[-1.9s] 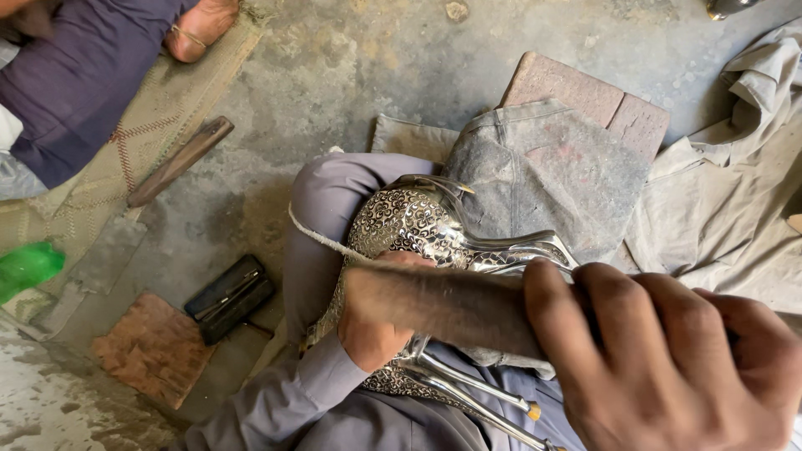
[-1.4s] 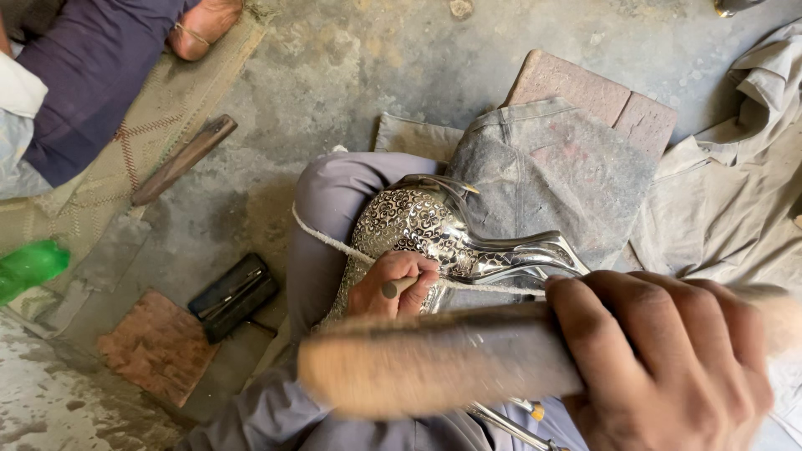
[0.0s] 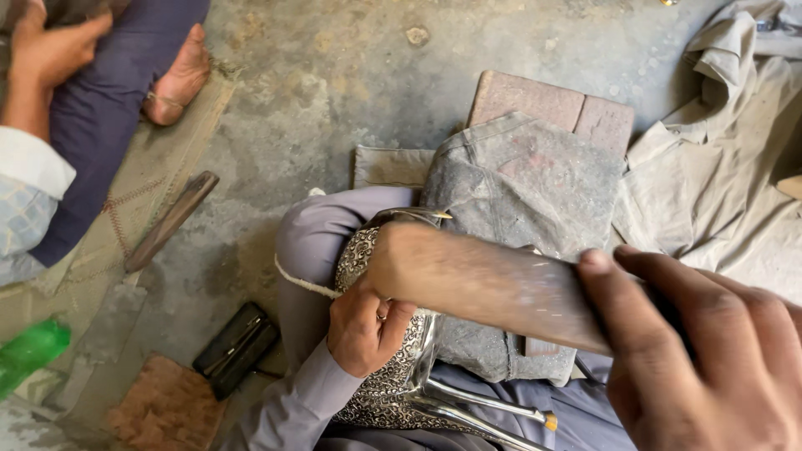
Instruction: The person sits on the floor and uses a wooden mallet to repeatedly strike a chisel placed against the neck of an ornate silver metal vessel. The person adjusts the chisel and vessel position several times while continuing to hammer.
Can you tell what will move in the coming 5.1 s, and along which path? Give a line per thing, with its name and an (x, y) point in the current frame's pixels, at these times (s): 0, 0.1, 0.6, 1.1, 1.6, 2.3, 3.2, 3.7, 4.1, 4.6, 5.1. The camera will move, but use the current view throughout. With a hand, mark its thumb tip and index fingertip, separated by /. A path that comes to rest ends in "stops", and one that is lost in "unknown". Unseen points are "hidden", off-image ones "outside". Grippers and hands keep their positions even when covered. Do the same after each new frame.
wooden mallet stick: (539, 297) (530, 299) (512, 299) (500, 316) (490, 328) (515, 312) (531, 277) (523, 325) (590, 257) (557, 224) (556, 243)
small metal chisel: (382, 309) (382, 313) hidden hidden hidden (388, 286) (373, 260) (364, 244) (435, 250) (439, 240) (438, 244)
ornate silver animal-shaped vessel: (395, 345) (398, 347) (398, 343) (383, 353) (377, 355) (373, 350) (383, 344) (381, 346) (394, 324) (405, 313) (401, 306)
left hand: (410, 297)/(397, 273) (405, 297)/(396, 272) (405, 299)/(401, 283) (411, 301)/(404, 286) (408, 309)/(398, 276) (405, 303)/(399, 274) (405, 285)/(404, 258) (398, 260)/(375, 251) (445, 268)/(440, 241) (445, 260)/(443, 237) (450, 261)/(452, 233)
right hand: (642, 347)/(607, 267) (634, 341)/(588, 250) (568, 319)/(526, 246) (585, 349)/(543, 264) (561, 323)/(534, 278) (577, 330)/(560, 247) (600, 327)/(592, 229) (615, 355)/(588, 260) (652, 300)/(658, 232) (609, 278)/(611, 207) (601, 272)/(613, 207)

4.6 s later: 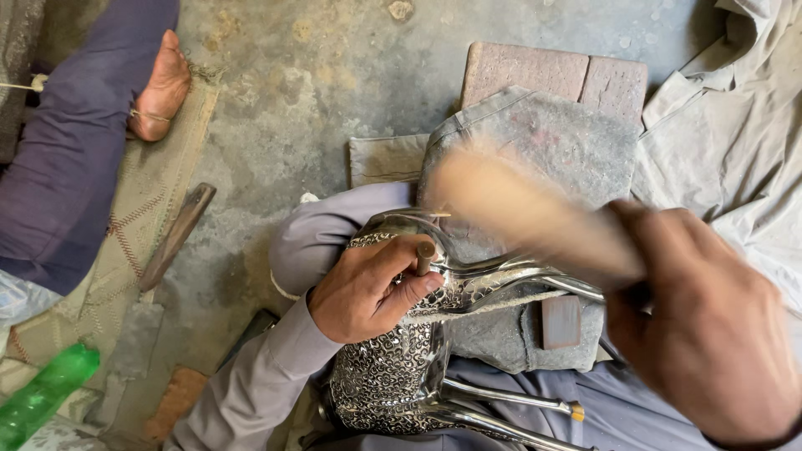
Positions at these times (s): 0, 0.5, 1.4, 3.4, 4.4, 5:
wooden mallet stick: (558, 228) (558, 251) (556, 241) (531, 341) (463, 326) (473, 317)
ornate silver animal-shaped vessel: (393, 345) (388, 339) (390, 336) (414, 369) (409, 374) (409, 368)
left hand: (434, 280)/(429, 254) (439, 282)/(438, 250) (439, 281)/(431, 257) (410, 299)/(404, 301) (407, 301)/(396, 311) (405, 304)/(404, 295)
right hand: (622, 287)/(619, 205) (613, 281)/(621, 206) (626, 298)/(612, 210) (575, 319)/(555, 264) (538, 329)/(507, 277) (541, 319)/(514, 272)

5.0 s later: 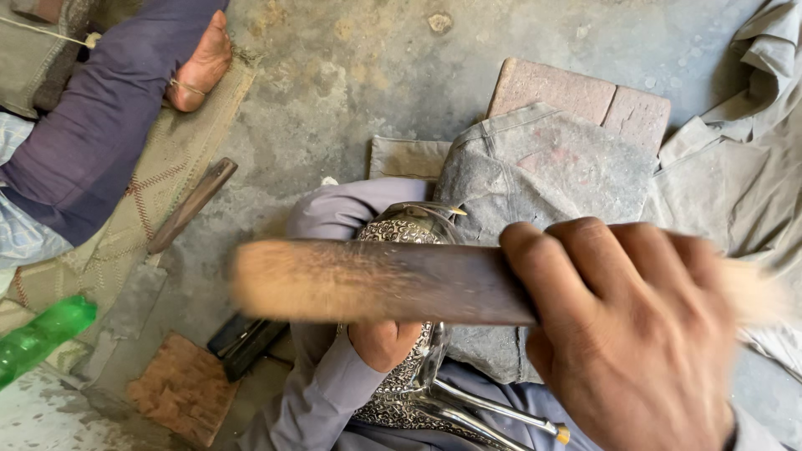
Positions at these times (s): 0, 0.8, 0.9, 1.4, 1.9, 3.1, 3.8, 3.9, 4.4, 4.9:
wooden mallet stick: (489, 284) (505, 298) (498, 335) (522, 337) (522, 321) (489, 363) (509, 321) (492, 377) (488, 363) (626, 251)
small metal chisel: hidden hidden (375, 274) hidden hidden (412, 289) (411, 291) (411, 291) (412, 262) (413, 224)
ornate silver animal-shaped vessel: (411, 345) (413, 347) (410, 359) (406, 251) (396, 255) (384, 266) (372, 275) (373, 279) (385, 257) (386, 326)
left hand: (415, 284)/(415, 275) (419, 287)/(410, 260) (406, 279)/(398, 255) (441, 314)/(436, 287) (438, 308)/(434, 280) (429, 314)/(425, 291) (435, 310)/(432, 288) (432, 309)/(429, 289) (424, 300)/(417, 281) (437, 249)/(419, 211)
right hand: (553, 293)/(534, 246) (539, 302)/(554, 247) (547, 343)/(565, 278) (588, 358)/(580, 279) (590, 337)/(549, 259) (557, 326)/(551, 271) (564, 331)/(554, 276) (553, 318)/(555, 278) (541, 334)/(556, 249) (645, 313)/(696, 281)

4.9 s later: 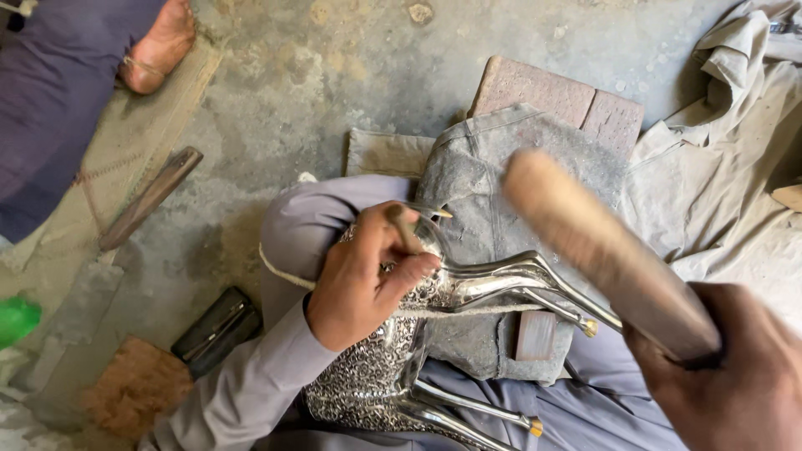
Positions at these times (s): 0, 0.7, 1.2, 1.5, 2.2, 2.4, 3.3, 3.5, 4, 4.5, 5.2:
wooden mallet stick: (614, 261) (568, 316) (596, 292) (619, 302) (477, 335) (499, 349) (578, 300) (548, 297) (648, 262) (545, 288) (533, 288)
small metal chisel: (406, 233) (515, 276) (483, 277) (449, 263) hidden hidden (485, 288) (486, 286) (489, 280) (489, 284) (489, 289)
ornate silver animal-shaped vessel: (378, 341) (405, 312) (422, 325) (425, 331) (406, 255) (398, 262) (424, 334) (427, 332) (434, 329) (440, 326) (424, 329)
left hand: (432, 259)/(411, 219) (479, 268)/(520, 262) (483, 297)/(489, 267) (472, 289)/(455, 269) (416, 312)/(424, 292) (415, 315)/(428, 299) (480, 302)/(488, 278) (483, 297)/(501, 272) (491, 300)/(495, 278) (493, 297)/(504, 275) (486, 299)/(497, 275)
right hand: (632, 322)/(680, 292) (578, 379)/(611, 349) (579, 354)/(626, 322) (592, 349)/(652, 325) (598, 369)/(610, 288) (582, 363)/(602, 292) (590, 350)/(622, 299) (611, 346)/(631, 294) (608, 317)/(634, 281) (605, 351)/(621, 290) (607, 355)/(617, 308)

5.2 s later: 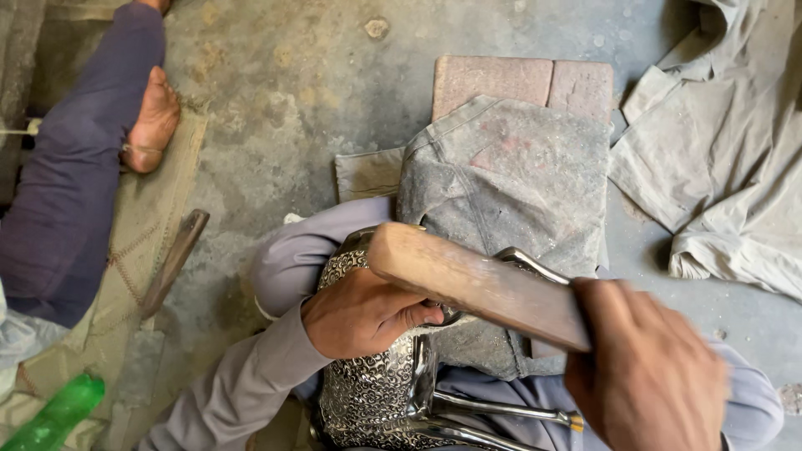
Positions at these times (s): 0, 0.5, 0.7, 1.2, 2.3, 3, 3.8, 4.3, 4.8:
wooden mallet stick: (501, 291) (537, 274) (545, 263) (520, 269) (493, 247) (490, 249) (496, 252) (524, 271) (790, 417)
small metal chisel: (441, 307) (436, 286) (435, 281) (413, 276) (415, 261) (411, 261) (413, 262) (413, 274) (270, 346)
ornate silver animal-shaped vessel: (380, 361) (372, 357) (369, 358) (357, 356) (360, 338) (364, 337) (357, 342) (334, 377) (337, 430)
left hand: (439, 318)/(447, 291) (431, 313)/(447, 274) (430, 311)/(443, 268) (421, 297)/(424, 266) (427, 279)/(417, 258) (424, 275)/(421, 252) (419, 284)/(415, 257) (413, 304)/(400, 283) (306, 370)/(284, 341)
right hand: (589, 348)/(588, 298) (561, 322)/(587, 278) (563, 320)/(589, 280) (583, 330)/(598, 272) (563, 299)/(569, 227) (568, 301)/(566, 231) (575, 319)/(583, 270) (586, 372)/(606, 300) (667, 387)/(746, 328)

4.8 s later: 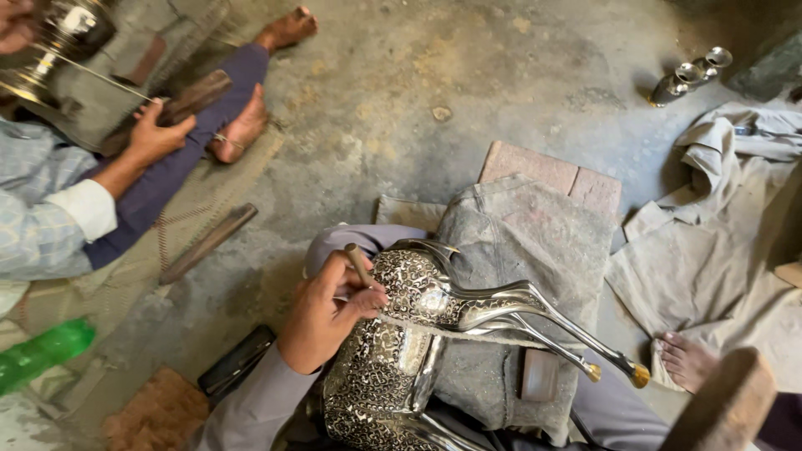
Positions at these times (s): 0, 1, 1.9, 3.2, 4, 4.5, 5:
wooden mallet stick: (724, 407) (630, 361) (629, 359) (591, 361) (622, 368) (556, 347) (633, 369)
small metal chisel: (362, 268) (517, 286) (523, 290) (518, 292) (514, 294) (513, 325) (367, 248)
ornate silver animal-shaped vessel: (391, 345) (405, 360) (420, 358) (415, 352) (398, 352) (393, 358) (387, 359)
left hand: (384, 291)/(370, 270) (494, 306)/(513, 281) (497, 306)/(522, 281) (485, 299)/(519, 288) (489, 302)/(521, 288) (481, 306)/(513, 313) (389, 268)/(380, 254)
right hand: (640, 383)/(698, 340) (595, 418)/(644, 379) (596, 423)/(633, 369) (600, 433)/(626, 378) (578, 416)/(619, 381) (540, 402)/(584, 369) (575, 420)/(621, 390)

